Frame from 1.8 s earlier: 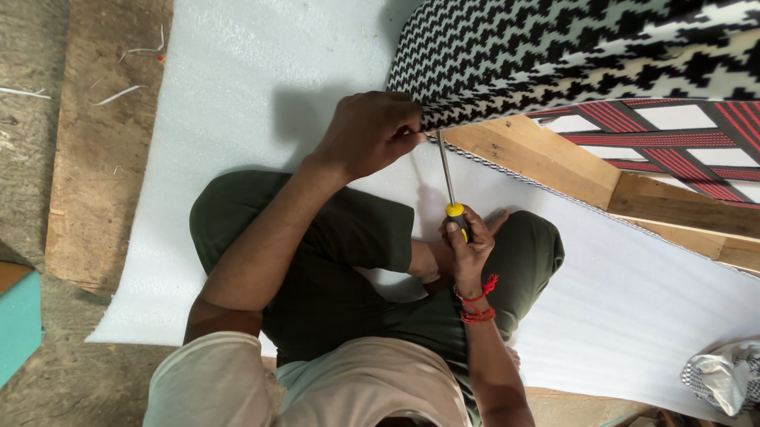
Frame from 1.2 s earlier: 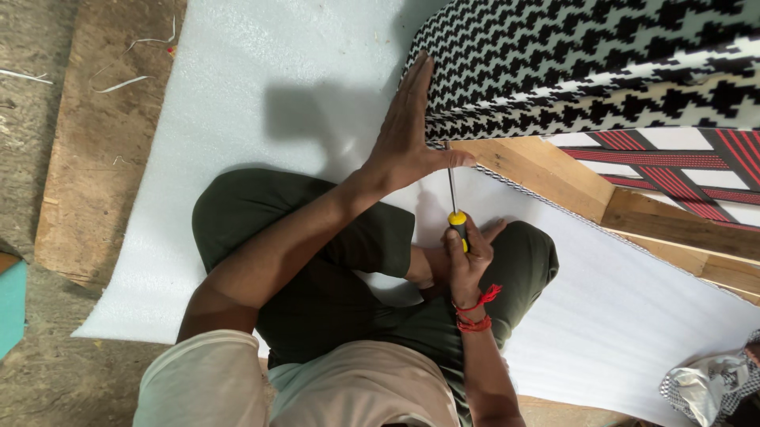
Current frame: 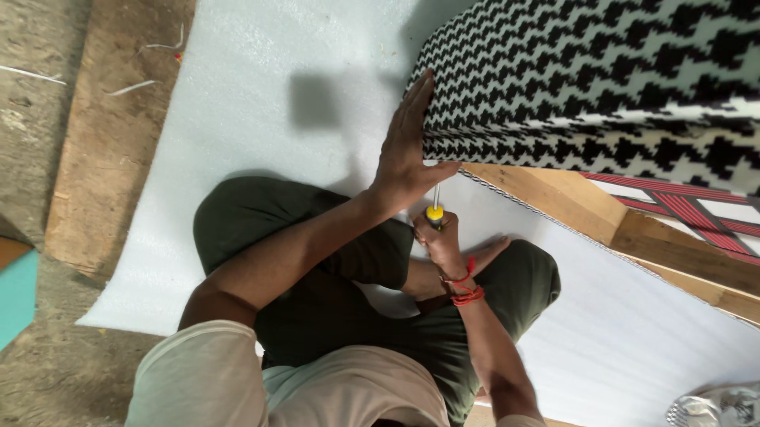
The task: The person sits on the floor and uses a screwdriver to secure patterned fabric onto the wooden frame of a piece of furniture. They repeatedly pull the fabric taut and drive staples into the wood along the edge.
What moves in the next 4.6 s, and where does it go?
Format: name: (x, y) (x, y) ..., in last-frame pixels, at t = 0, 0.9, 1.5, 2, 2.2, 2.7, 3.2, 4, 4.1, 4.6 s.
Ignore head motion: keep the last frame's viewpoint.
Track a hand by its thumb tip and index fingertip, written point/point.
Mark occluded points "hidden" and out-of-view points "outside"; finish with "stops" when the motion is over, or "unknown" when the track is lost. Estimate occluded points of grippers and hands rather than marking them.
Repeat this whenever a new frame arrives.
yellow and black screwdriver: (436, 209) (458, 212) (474, 201) (475, 195) (477, 196) (484, 187) (477, 192) (451, 206) (451, 210) (462, 220)
black and white houndstooth fabric: (582, 93) (611, 75) (620, 72) (608, 74) (607, 76) (607, 77) (605, 82) (591, 89) stops
left hand: (460, 162)/(427, 80) (447, 151)/(440, 69) (457, 163)/(439, 50) (456, 166)/(441, 54) (457, 164)/(441, 54) (462, 164)/(439, 57) (462, 173)/(441, 55) (426, 124)/(422, 129) (424, 130)/(422, 137) (423, 134)/(432, 141)
right hand: (415, 217)/(423, 232) (439, 230)/(439, 237) (455, 214)/(464, 224) (455, 212)/(473, 220) (463, 207)/(480, 211) (474, 200)/(489, 200) (476, 208)/(482, 200) (472, 216)/(442, 217) (468, 220)/(440, 217) (474, 242)/(457, 224)

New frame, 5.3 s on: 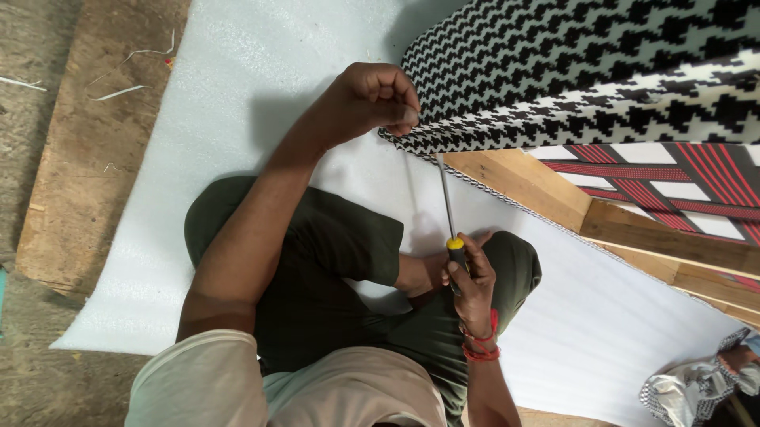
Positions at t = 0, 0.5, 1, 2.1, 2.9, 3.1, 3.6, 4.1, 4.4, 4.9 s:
yellow and black screwdriver: (452, 232) (443, 227) (449, 222) (446, 212) (458, 227) (453, 184) (459, 212) (461, 187) (463, 212) (487, 178)
black and white houndstooth fabric: (570, 81) (573, 83) (564, 88) (560, 76) (559, 69) (561, 65) (563, 64) (565, 64) stops
left hand: (415, 114)/(411, 111) (423, 107)/(405, 113) (438, 163)/(418, 142) (417, 129)/(395, 123) (416, 115)/(408, 109) stops
right hand: (450, 264)/(460, 235) (441, 259)/(454, 231) (444, 249)/(458, 224) (443, 240)/(454, 225) (449, 225)/(460, 215) (449, 202)/(461, 195) (453, 210)/(464, 203) (455, 199)/(469, 196) (464, 211)/(472, 201) (489, 189)/(506, 180)

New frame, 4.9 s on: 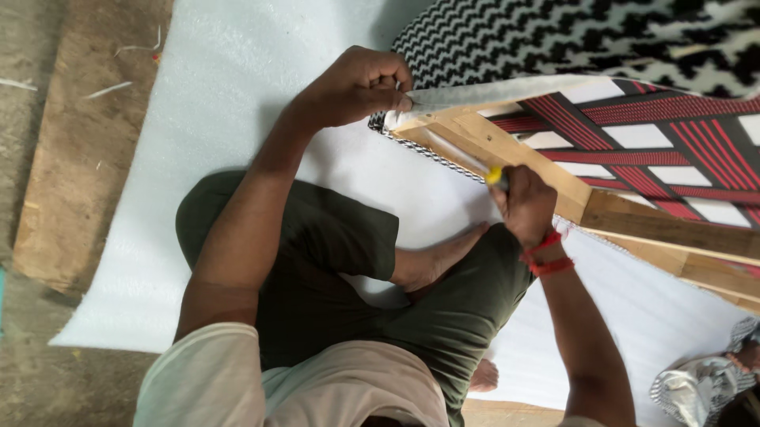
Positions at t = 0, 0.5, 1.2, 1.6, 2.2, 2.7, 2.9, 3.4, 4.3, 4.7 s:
yellow and black screwdriver: (483, 170) (484, 179) (475, 169) (522, 243) (520, 251) (522, 249) (522, 250) (517, 240) (494, 227) (503, 221)
black and white houndstooth fabric: (558, 43) (562, 41) (555, 44) (561, 56) outside (568, 2) outside outside (561, 0) outside
left hand: (406, 106)/(400, 100) (412, 106)/(406, 98) (410, 105)/(403, 99) (429, 148)/(423, 74) (445, 119)/(424, 63) (458, 114)/(429, 116) (445, 114)/(416, 115) (482, 100)/(476, 89) (491, 110)/(483, 96) (509, 111)/(520, 102)
right hand: (485, 181)/(502, 171) (480, 194)/(497, 182) (477, 183)/(490, 177) (512, 259)/(522, 266) (510, 267)/(516, 272) (512, 266)/(515, 271) (512, 265)/(517, 271) (507, 258)/(511, 258) (483, 264)/(494, 233) (490, 259)/(501, 230)

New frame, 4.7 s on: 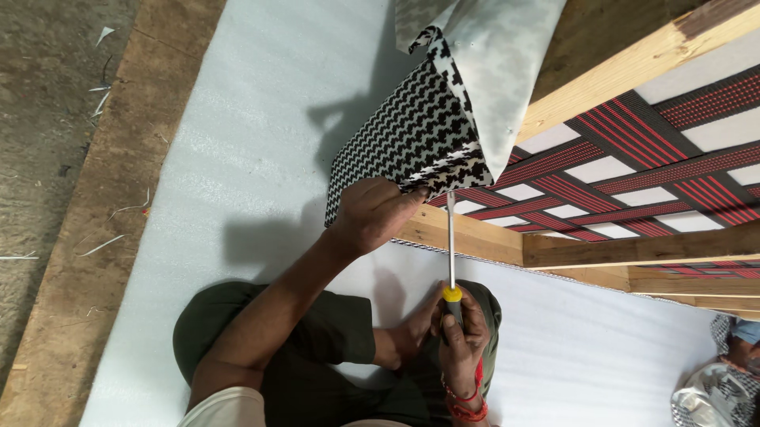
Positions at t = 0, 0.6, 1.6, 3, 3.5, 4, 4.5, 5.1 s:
yellow and black screwdriver: (451, 280) (445, 282) (407, 238) (429, 257) (429, 248) (424, 228) (493, 332) (477, 293)
black and white houndstooth fabric: (427, 126) (430, 129) (430, 113) (430, 109) (430, 110) (430, 109) (446, 110) (451, 111)
left hand: (418, 200)/(421, 194) (422, 201)/(409, 193) (396, 176)/(387, 176) (396, 174)/(383, 173) (395, 173)/(383, 173) (398, 173)/(385, 173) (412, 175)/(400, 171) (415, 178)/(404, 175)
right hand: (449, 315)/(453, 288) (445, 317)/(448, 291) (391, 254)/(394, 264) (417, 250)/(420, 252) (419, 240)/(424, 239) (419, 243)/(417, 245) (463, 294)/(475, 258) (436, 243)/(453, 217)

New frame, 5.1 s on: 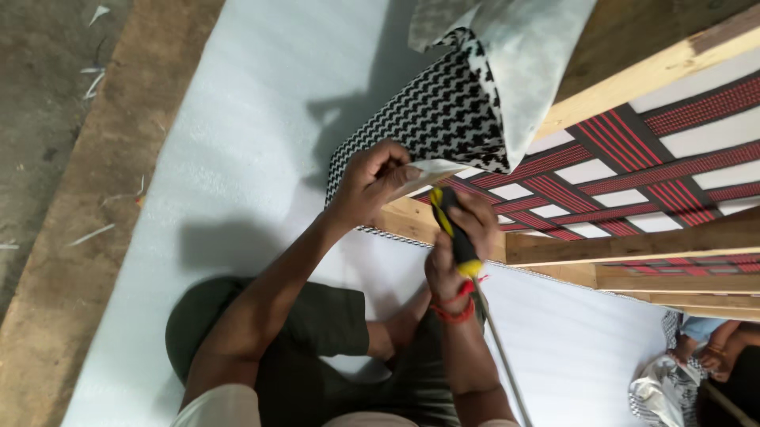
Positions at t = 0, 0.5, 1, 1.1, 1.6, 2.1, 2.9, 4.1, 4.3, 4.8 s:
yellow and black screwdriver: (475, 282) (511, 278) (445, 262) (436, 264) (401, 286) (379, 296) (386, 284) (394, 296) (393, 295) (389, 284)
black and white houndstooth fabric: (451, 111) (436, 120) (434, 119) (433, 120) (445, 142) (447, 168) (433, 168) (450, 161) stops
left hand: (415, 173)/(404, 171) (432, 203)/(422, 202) (427, 199)/(419, 200) (422, 196)/(413, 197) (414, 196)/(395, 194) (403, 206)/(383, 199) (384, 219)/(359, 195) (373, 220)/(348, 209) (374, 220)/(350, 208) (391, 226)/(361, 213)
right hand: (437, 235)/(452, 212) (471, 252)/(464, 232) (423, 279)/(412, 279) (418, 283)/(409, 287) (402, 311)/(403, 302) (387, 317)/(390, 299) (394, 305)/(394, 291) (402, 319)/(402, 305) (402, 317)/(402, 302) (393, 307)/(396, 292)

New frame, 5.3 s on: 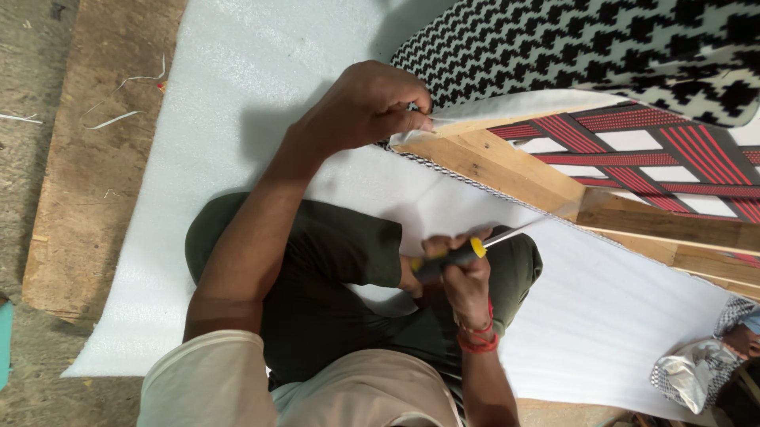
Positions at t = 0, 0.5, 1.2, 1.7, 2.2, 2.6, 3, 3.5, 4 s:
yellow and black screwdriver: (489, 242) (476, 274) (473, 246) (473, 248) (413, 234) (421, 227) (422, 223) stops
black and white houndstooth fabric: (564, 55) (576, 53) (575, 50) (578, 53) (535, 85) (522, 90) (522, 99) (517, 99) (512, 106)
left hand: (431, 123)/(416, 112) (435, 125)/(427, 117) (433, 121)/(426, 112) (426, 133)/(421, 112) (400, 142)/(388, 131) (400, 154)/(377, 142) (404, 133)/(391, 123) (386, 168)/(367, 143) (376, 147)/(370, 131)
right hand: (442, 252)/(451, 235) (447, 216)/(469, 227) (443, 195)/(459, 203) (428, 219)/(442, 209) (415, 260)/(420, 237) (423, 253)/(428, 229) (431, 245)/(428, 225) stops

